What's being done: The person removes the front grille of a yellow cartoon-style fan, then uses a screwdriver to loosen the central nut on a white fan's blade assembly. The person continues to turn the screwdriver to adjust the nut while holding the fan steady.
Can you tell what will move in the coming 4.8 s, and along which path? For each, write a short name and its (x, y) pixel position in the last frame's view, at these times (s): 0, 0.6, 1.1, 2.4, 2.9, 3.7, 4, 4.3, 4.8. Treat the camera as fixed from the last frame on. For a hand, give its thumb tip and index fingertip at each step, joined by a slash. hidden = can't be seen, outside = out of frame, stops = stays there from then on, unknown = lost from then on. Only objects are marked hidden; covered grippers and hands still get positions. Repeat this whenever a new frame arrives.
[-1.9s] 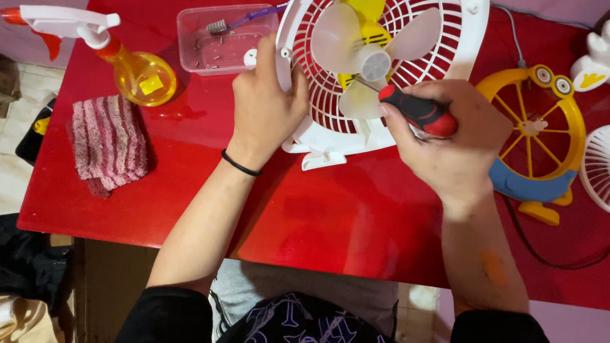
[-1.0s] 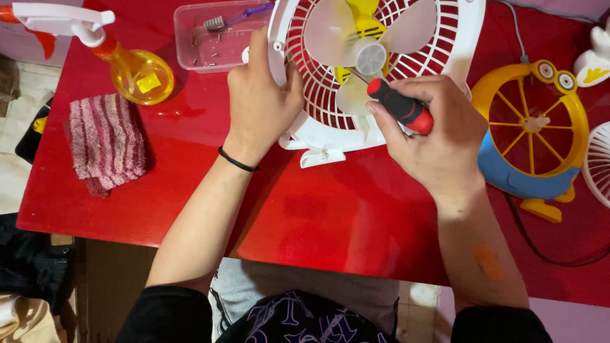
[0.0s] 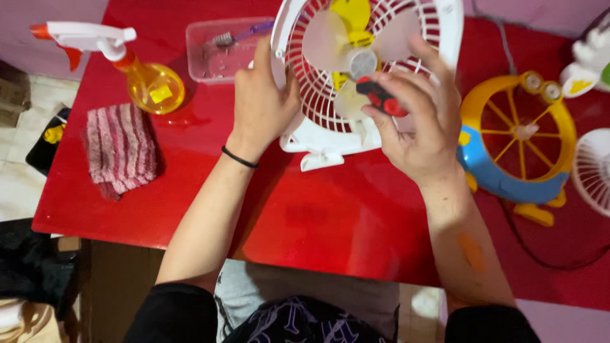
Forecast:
red and black screwdriver: (377, 96) (366, 87) (372, 89) (379, 90) (381, 92) (370, 91) (374, 95) (375, 92) (382, 88)
white desk fan: (366, 59) (369, 74) (370, 76) (367, 72) (369, 71) (366, 69) (367, 71) (367, 71) (364, 66)
right hand: (365, 108)/(386, 85) (359, 104)/(380, 91) (370, 107)/(390, 82) (386, 103)/(407, 94) (380, 116)/(399, 101) (369, 114)/(379, 104) (362, 120)/(378, 108) (366, 112)/(384, 97) (378, 102)/(400, 82)

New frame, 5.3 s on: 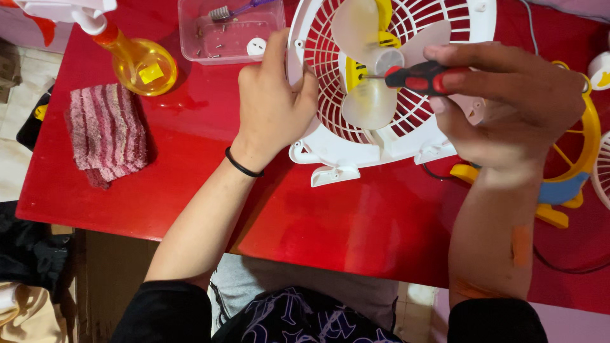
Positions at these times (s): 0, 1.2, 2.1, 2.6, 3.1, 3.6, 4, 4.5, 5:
red and black screwdriver: (417, 79) (397, 82) (394, 84) (392, 90) (389, 81) (394, 86) (388, 95) (395, 95) (399, 86)
right hand: (434, 90)/(451, 79) (393, 105)/(424, 82) (389, 109)/(427, 104) (375, 108)/(418, 95) (384, 96)/(417, 87) (377, 111)/(420, 97) (368, 120)/(408, 101) (371, 115)/(416, 103) (377, 107)/(418, 92)

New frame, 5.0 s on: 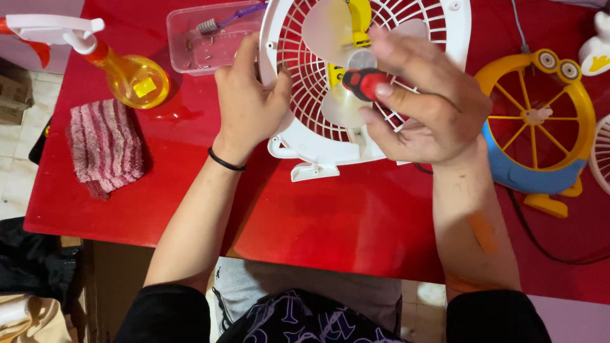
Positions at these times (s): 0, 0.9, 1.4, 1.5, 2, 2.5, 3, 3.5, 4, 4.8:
right hand: (349, 106)/(381, 89) (348, 108)/(384, 97) (360, 107)/(391, 85) (361, 105)/(392, 87) (374, 101)/(390, 80) (366, 115)/(395, 94) (364, 91)/(385, 58) (354, 104)/(388, 84) (358, 102)/(390, 91) (355, 113)/(383, 81)

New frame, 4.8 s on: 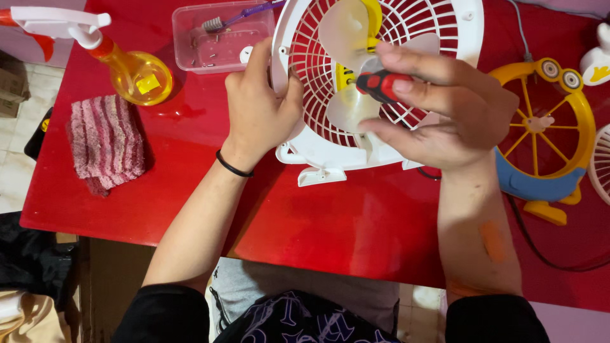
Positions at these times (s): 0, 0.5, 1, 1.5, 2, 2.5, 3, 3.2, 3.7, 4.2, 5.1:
red and black screwdriver: (381, 86) (387, 79) (388, 85) (378, 91) (385, 90) (391, 88) (383, 93) (394, 85) (382, 87) stops
right hand: (367, 116)/(400, 86) (369, 105)/(409, 80) (380, 96)/(414, 67) (370, 110)/(391, 100) (376, 107)/(404, 94) (379, 106)/(417, 75) (368, 123)/(397, 95) (385, 112)/(410, 91) (375, 116)/(400, 88) (386, 108)/(408, 98) (389, 101)/(409, 85)

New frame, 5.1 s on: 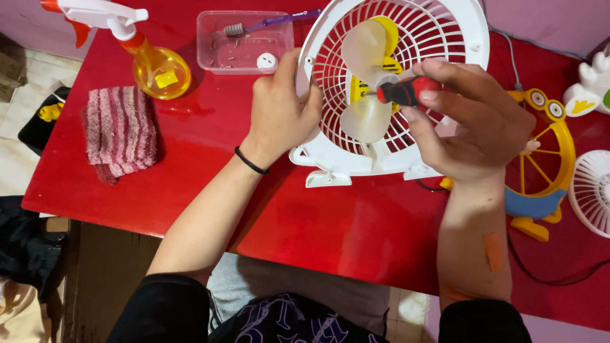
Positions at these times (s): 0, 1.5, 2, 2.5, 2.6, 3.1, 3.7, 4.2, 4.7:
red and black screwdriver: (404, 92) (405, 113) (397, 122) (402, 102) (402, 97) (405, 99) (400, 98) (399, 93) (393, 99)
left hand: (316, 83)/(308, 53) (315, 83)/(305, 52) (316, 83)/(305, 51) (315, 82)/(306, 51) (315, 83)/(306, 52) (313, 81)/(296, 47) stops
right hand: (404, 107)/(426, 93) (416, 137)/(430, 128) (428, 165)/(425, 152) (401, 126)/(424, 104) (401, 115)/(418, 100) (405, 110)/(428, 99) (409, 120)/(416, 95) (402, 110)/(424, 93) (390, 112)/(411, 90)

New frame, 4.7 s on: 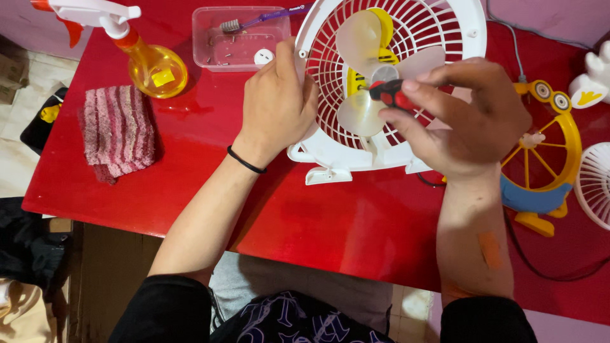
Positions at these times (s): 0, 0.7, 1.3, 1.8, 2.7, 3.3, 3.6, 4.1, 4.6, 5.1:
red and black screwdriver: (391, 93) (401, 86) (401, 97) (397, 100) (397, 93) (402, 92) (402, 90) (398, 88) (394, 89) (403, 79)
right hand: (388, 107)/(409, 84) (403, 97)/(414, 79) (423, 111)/(416, 107) (387, 119)/(407, 99) (391, 119)/(421, 97) (384, 110)/(427, 87) (401, 102)/(422, 92) (379, 114)/(425, 88) (387, 105)/(424, 86) (398, 91)/(431, 68)

